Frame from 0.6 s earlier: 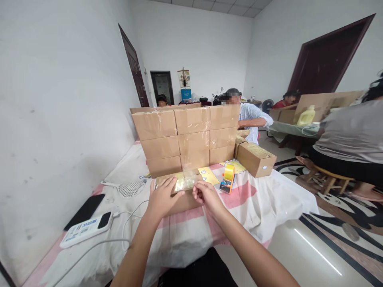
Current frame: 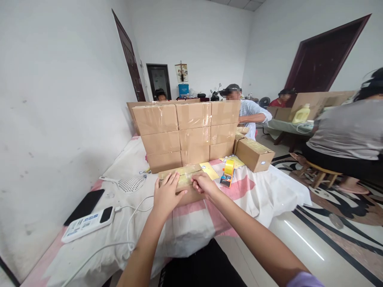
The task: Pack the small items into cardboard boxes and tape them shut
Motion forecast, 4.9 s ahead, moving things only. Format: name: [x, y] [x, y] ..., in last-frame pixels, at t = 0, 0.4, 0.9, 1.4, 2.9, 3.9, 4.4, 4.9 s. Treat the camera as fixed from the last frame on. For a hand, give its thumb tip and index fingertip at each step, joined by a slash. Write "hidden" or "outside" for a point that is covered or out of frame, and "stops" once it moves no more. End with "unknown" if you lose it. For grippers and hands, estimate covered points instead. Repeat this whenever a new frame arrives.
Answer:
left hand: [183, 189]/[179, 174] [183, 189]/[180, 174] [183, 189]/[181, 175] [183, 189]/[181, 175] [187, 188]/[191, 176] [189, 186]/[192, 180] stops
right hand: [192, 178]/[192, 182] [192, 178]/[193, 181] [190, 174]/[193, 181] [190, 174]/[190, 181] [199, 192]/[199, 197] [183, 171]/[183, 166] [178, 168]/[186, 169] [186, 162]/[188, 164]

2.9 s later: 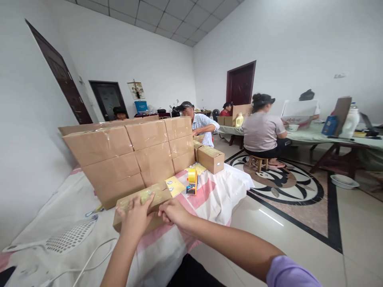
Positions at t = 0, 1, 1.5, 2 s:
right hand: [162, 209]/[160, 214] [143, 193]/[144, 188] [138, 191]/[148, 189] [147, 182]/[151, 184]

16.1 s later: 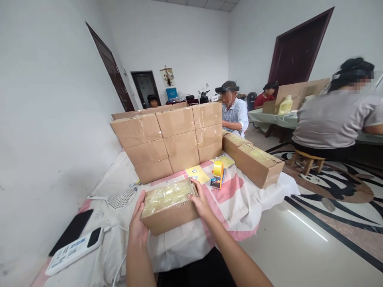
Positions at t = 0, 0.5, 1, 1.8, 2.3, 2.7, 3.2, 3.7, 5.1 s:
small cardboard box with torn inner flaps: [171, 206] [169, 204] [165, 199] [164, 207] [162, 211] [162, 211] [160, 211] [167, 209] [170, 202]
left hand: [143, 200]/[144, 192] [144, 201]/[144, 194] [136, 208]/[138, 200] [171, 216]/[176, 231] [163, 220]/[172, 223] [165, 221]/[172, 226] [163, 227]/[169, 237] [166, 226]/[170, 237] [171, 195]/[173, 185]
right hand: [190, 196]/[190, 181] [190, 195]/[188, 183] [185, 193]/[183, 187] [185, 219]/[180, 221] [183, 220]/[180, 223] [180, 219]/[175, 219] [176, 199]/[179, 205] [173, 184]/[175, 191] [174, 177]/[179, 179]

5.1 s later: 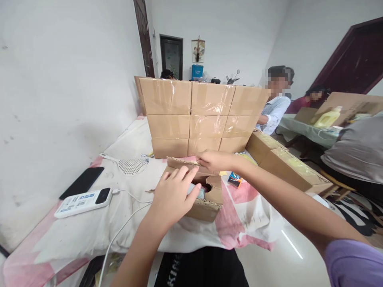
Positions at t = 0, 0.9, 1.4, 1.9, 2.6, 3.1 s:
small cardboard box with torn inner flaps: [193, 190] [192, 191] [192, 193] [193, 192] [195, 185] [200, 187]
left hand: [198, 184]/[199, 171] [191, 186]/[197, 179] [191, 193]/[197, 185] unknown
right hand: [200, 163]/[204, 167] [204, 173]/[205, 175] [200, 184]/[201, 179] [208, 173]/[209, 177] [208, 163]/[210, 166] [217, 172]/[227, 174]

